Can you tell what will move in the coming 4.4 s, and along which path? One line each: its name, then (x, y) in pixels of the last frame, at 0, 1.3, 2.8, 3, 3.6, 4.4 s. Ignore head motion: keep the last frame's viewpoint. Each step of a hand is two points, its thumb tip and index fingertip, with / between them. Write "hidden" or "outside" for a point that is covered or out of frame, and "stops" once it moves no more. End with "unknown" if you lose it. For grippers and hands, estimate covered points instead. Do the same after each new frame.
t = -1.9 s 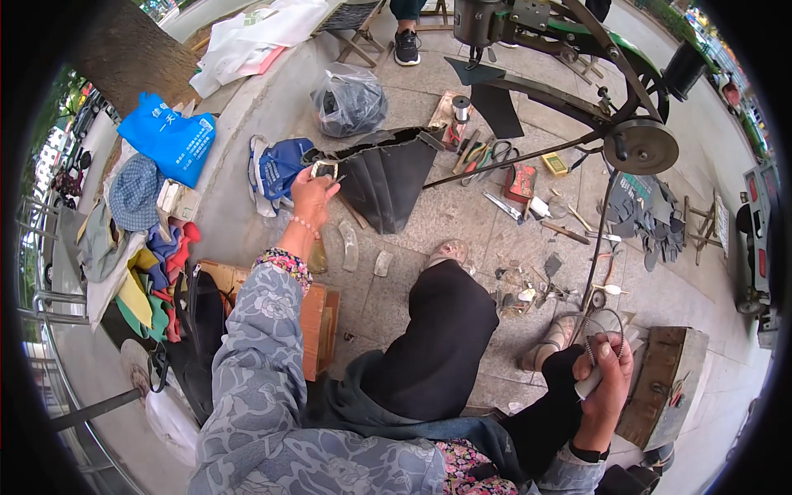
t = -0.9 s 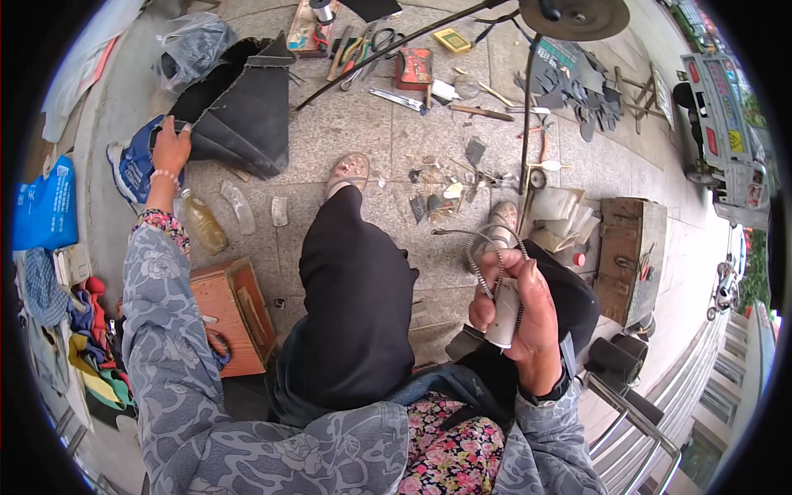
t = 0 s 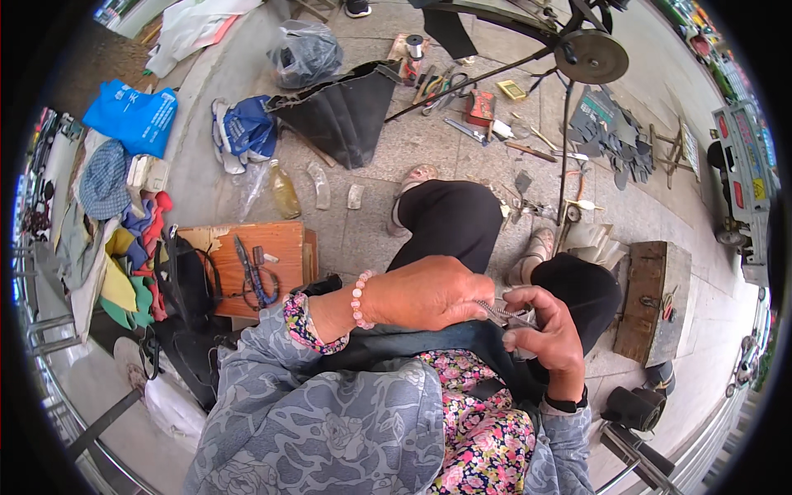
zipper strip: (497, 312) (423, 285) hidden hidden hidden hidden
whitish plastic piece: (522, 332) (479, 324) hidden hidden hidden hidden
bunch of scraps and straw: (510, 204) (510, 204) (510, 204) (510, 204) (492, 209) (484, 207)
left hand: (479, 317)/(483, 305) (443, 333)/(449, 317) (450, 213)/(425, 155) (440, 201)/(408, 162) (447, 195)/(425, 162) (419, 217)/(412, 180)
right hand: (508, 338)/(508, 300) (495, 325)/(474, 293) (587, 257)/(588, 249) (528, 227)/(538, 216) (507, 227)/(501, 214) (492, 175)/(500, 164)

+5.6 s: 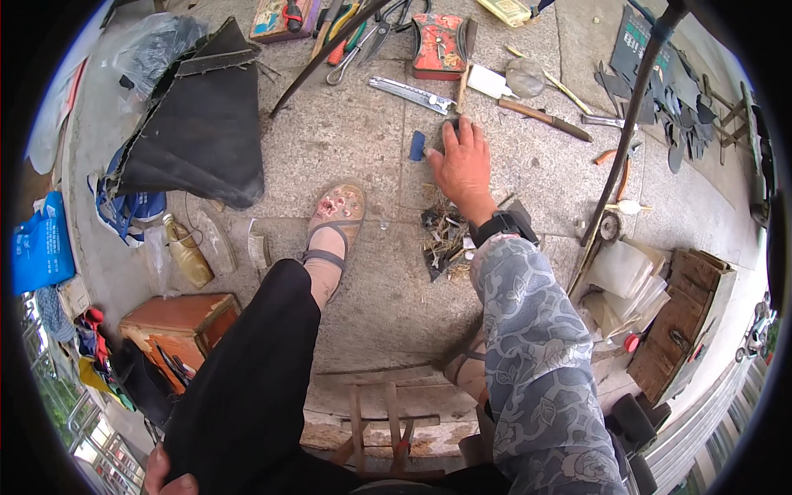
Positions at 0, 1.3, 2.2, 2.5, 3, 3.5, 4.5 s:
grey square rubber piece: (517, 213) (517, 213) (513, 205) (509, 253) (504, 264) (553, 227) (514, 213)
bunch of scraps and straw: (448, 235) (466, 236) (468, 226) (468, 226) (468, 226) (468, 226) (471, 241)
left hand: outside outside outside outside outside (393, 260)/(390, 218) (433, 249)/(473, 221)
right hand: (436, 152)/(450, 124) (435, 277)/(432, 263) (514, 220)/(524, 222) (511, 262)/(517, 250) (501, 273)/(512, 270) (530, 243)/(564, 224) (476, 281)/(492, 229)

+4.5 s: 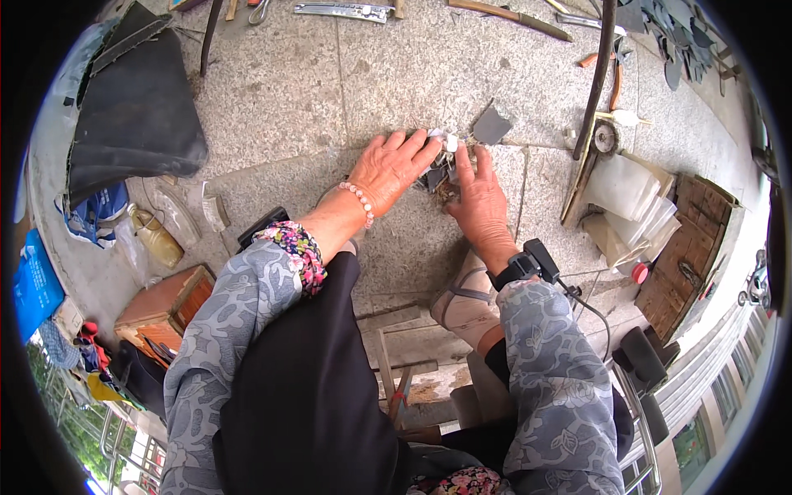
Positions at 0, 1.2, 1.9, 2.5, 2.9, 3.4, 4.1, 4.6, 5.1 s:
bunch of scraps and straw: (441, 161) (341, 155) (316, 163) (313, 160) (312, 162) (312, 164) (315, 162) (309, 156) (304, 158)
dark pointed rubber scrap: hidden hidden hidden hidden hidden hidden (507, 185) (483, 165) (402, 222)
left hand: (399, 175)/(438, 137) (325, 147)/(344, 150) (291, 150)/(311, 143) (286, 149)/(307, 140) (284, 152)/(307, 142) (289, 152)/(309, 145) (290, 149)/(311, 140) (284, 148)/(305, 138) (276, 148)/(295, 138)
right hand: (455, 207)/(464, 145) (338, 203)/(343, 157) (396, 149)/(404, 150) (407, 142)/(412, 147) (482, 58)/(494, 57) (435, 166)/(446, 154) (512, 186)/(519, 185) (490, 168)/(494, 163) (418, 223)/(416, 219)

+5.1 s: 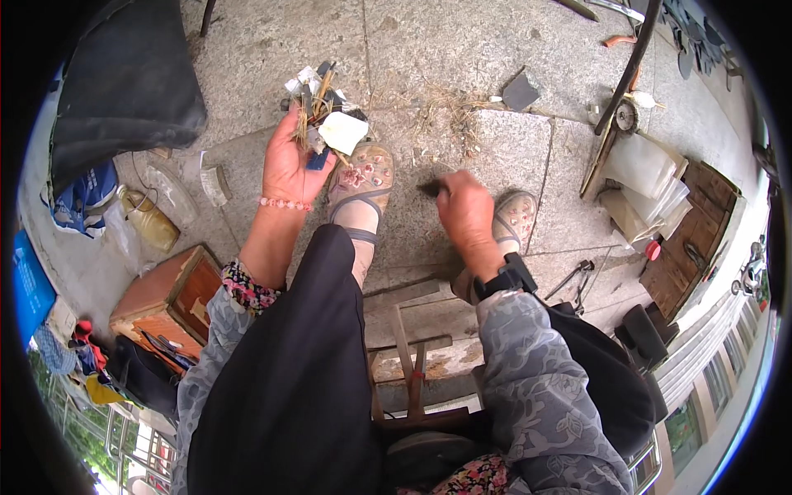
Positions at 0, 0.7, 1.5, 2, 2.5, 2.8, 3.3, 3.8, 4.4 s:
grey square rubber piece: (520, 92) (520, 92) (520, 92) (520, 92) (520, 92) (521, 92) (522, 92) (524, 92) (541, 81)
bunch of scraps and straw: (325, 116) (309, 112) (298, 107) (305, 107) (312, 110) (315, 112) (317, 113) (314, 115) (328, 115)
dark pointed rubber scrap: (431, 188) (454, 113) (417, 104) (461, 126) (451, 128) stops
left hand: (294, 105)/(316, 95) (278, 104)/(301, 89) (266, 103)/(290, 84) (270, 104)/(294, 83) unknown
right hand: (445, 190)/(443, 185) (460, 124)/(465, 119) (430, 107)/(435, 109) (469, 129)/(474, 134) (446, 75)/(452, 73) (485, 63)/(495, 69) (491, 44)/(499, 60) (527, 101)/(551, 110) (548, 104)/(547, 85)

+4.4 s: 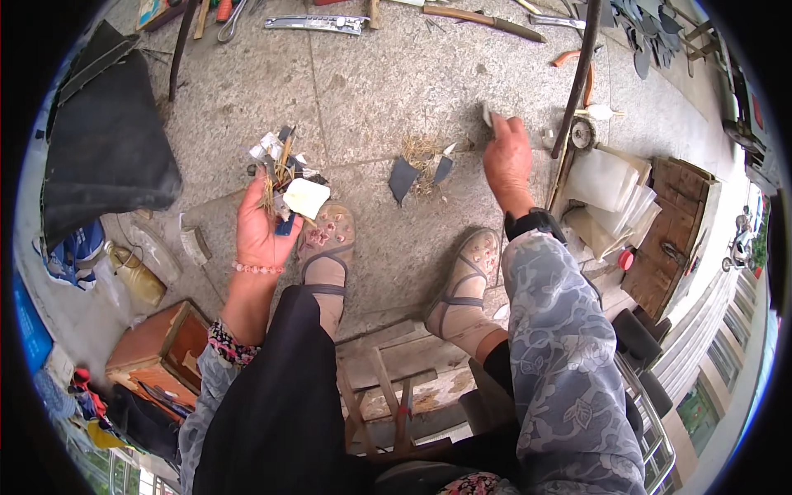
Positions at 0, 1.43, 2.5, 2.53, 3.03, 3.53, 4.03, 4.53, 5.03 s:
grey square rubber piece: (489, 116) (485, 142) (485, 142) (485, 142) (485, 142) (485, 142) (485, 142) (485, 142) (501, 159)
bunch of scraps and straw: (287, 179) (295, 178) (322, 172) (320, 173) (341, 169) (349, 170) (354, 155) (338, 172) (325, 176)
dark pointed rubber scrap: (402, 178) (396, 193) (435, 191) (430, 189) hidden hidden hidden hidden hidden
left hand: (260, 173)/(279, 155) (273, 168)/(295, 156) (299, 156)/(318, 147) (299, 157)/(317, 148) (321, 152)/(330, 145) (331, 151)/(344, 143) (343, 158)/(353, 156) (313, 156)/(337, 151) (298, 159)/(322, 148)
right hand: (499, 138)/(496, 119) (411, 189)/(401, 166) (441, 204)/(462, 159) (431, 204)/(454, 157) (394, 173)/(410, 146) (416, 150)/(415, 143) (345, 186)/(342, 174) (425, 163)/(423, 154) (508, 160)/(515, 165)

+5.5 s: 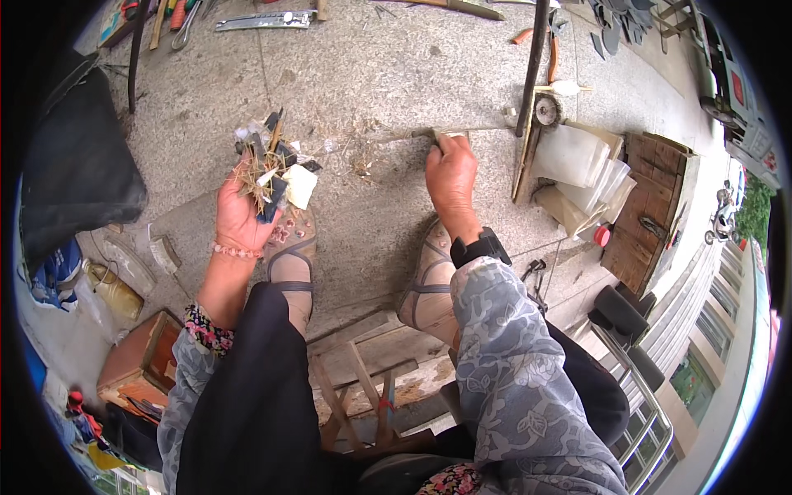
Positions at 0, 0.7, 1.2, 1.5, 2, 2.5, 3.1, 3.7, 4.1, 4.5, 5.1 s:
grey square rubber piece: (434, 137) (378, 114) (341, 156) (305, 123) (391, 134) (433, 135) stops
bunch of scraps and straw: (275, 170) (251, 166) (239, 165) (242, 165) (240, 165) (248, 167) (274, 172) (289, 178) (281, 184) (268, 184) (269, 177)
left hand: (241, 156)/(266, 141) (222, 156)/(246, 137) (207, 158)/(230, 136) (206, 158)/(231, 136) (210, 158)/(233, 137) (219, 159)/(243, 138) (245, 162)/(266, 147) (266, 162)/(287, 158) (253, 167)/(278, 160) (239, 172)/(261, 160) (235, 171)/(257, 158)
right hand: (442, 146)/(442, 135) (383, 120)/(374, 107) (360, 158)/(345, 156) (328, 123)/(308, 121) (408, 149)/(389, 137) (440, 154)/(465, 131) (361, 184)/(357, 171) (319, 183)/(318, 177) (358, 183)/(363, 169) (368, 186)/(381, 172) (397, 163)/(403, 163)

